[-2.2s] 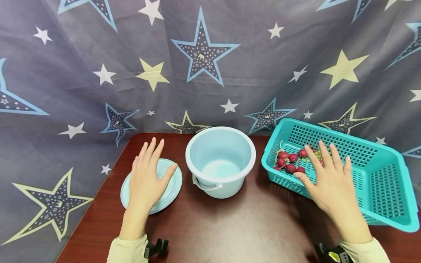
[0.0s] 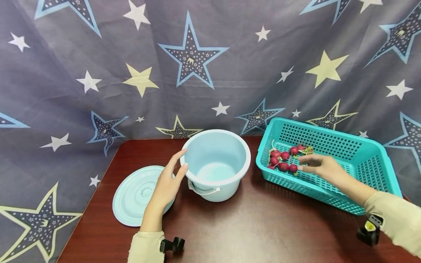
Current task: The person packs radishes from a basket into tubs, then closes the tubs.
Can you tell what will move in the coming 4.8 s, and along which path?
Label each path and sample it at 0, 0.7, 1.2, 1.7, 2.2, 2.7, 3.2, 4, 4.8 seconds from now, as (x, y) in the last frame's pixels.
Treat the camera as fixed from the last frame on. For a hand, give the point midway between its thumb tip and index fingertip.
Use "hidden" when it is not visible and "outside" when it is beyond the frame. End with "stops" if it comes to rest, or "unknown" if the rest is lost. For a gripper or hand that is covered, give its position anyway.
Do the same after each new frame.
red radish with short stem: (293, 169) (293, 169) (293, 169) (293, 169) (291, 168) (295, 166) (297, 161) (285, 152) (252, 153)
right hand: (292, 162) (295, 162) (298, 160) (295, 162) (287, 166) (289, 166) (292, 161) (283, 152) (251, 154)

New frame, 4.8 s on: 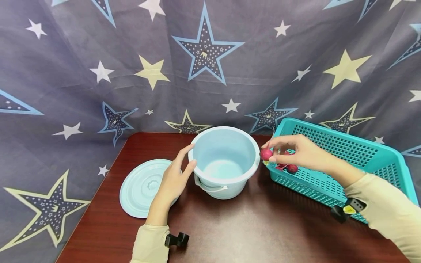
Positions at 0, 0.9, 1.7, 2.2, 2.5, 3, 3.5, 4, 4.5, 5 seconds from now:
red radish with short stem: (266, 154) (238, 166) hidden hidden hidden hidden hidden hidden hidden hidden
red radish with thin root: (294, 158) (294, 158) (294, 158) (294, 158) (294, 158) (294, 158) (294, 158) (295, 158) (294, 157) (297, 150)
right hand: (262, 155) (234, 167) (243, 156) (267, 147) (278, 146) (289, 149) (290, 153) (288, 159) (288, 158) (292, 151)

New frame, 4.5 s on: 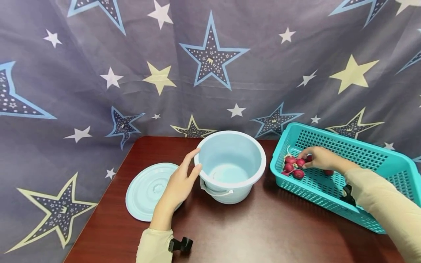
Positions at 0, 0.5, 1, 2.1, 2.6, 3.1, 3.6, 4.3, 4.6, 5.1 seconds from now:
red radish with thin root: (300, 162) (303, 154) (302, 146) (281, 145) (255, 147) (230, 159) (240, 171) stops
right hand: (294, 163) (298, 155) (296, 147) (277, 146) (251, 149) (226, 160) (219, 162) (242, 145) (263, 136) (290, 138)

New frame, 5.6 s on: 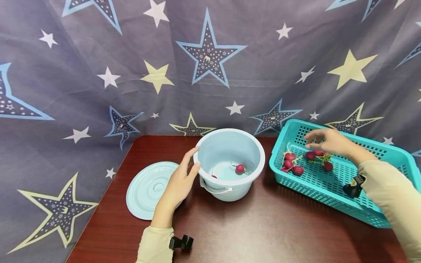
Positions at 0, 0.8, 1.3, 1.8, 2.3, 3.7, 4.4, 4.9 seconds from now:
red radish with leafy top: (310, 156) (309, 155) (309, 155) (307, 148) (308, 143) (294, 137) (268, 138) (247, 140)
right hand: (299, 142) (301, 154) (301, 154) (301, 147) (302, 142) (292, 136) (266, 137) (245, 139)

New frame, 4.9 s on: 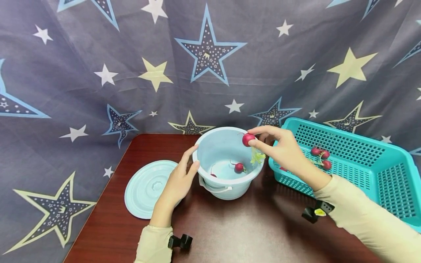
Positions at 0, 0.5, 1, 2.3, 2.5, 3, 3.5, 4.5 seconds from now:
red radish with leafy top: (249, 140) (237, 149) (234, 159) hidden hidden hidden hidden hidden
right hand: (245, 138) (232, 148) (229, 156) (280, 139) (290, 138) (311, 139) (320, 151) (319, 163)

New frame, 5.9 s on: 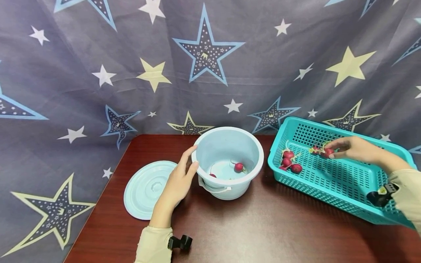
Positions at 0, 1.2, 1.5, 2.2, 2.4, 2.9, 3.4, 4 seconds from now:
red radish with long stalks: (328, 153) (306, 146) (297, 145) (264, 149) (256, 150) (242, 155) (237, 161) hidden
right hand: (320, 152) (301, 145) (293, 144) (260, 150) (251, 151) (237, 155) (232, 160) (231, 161)

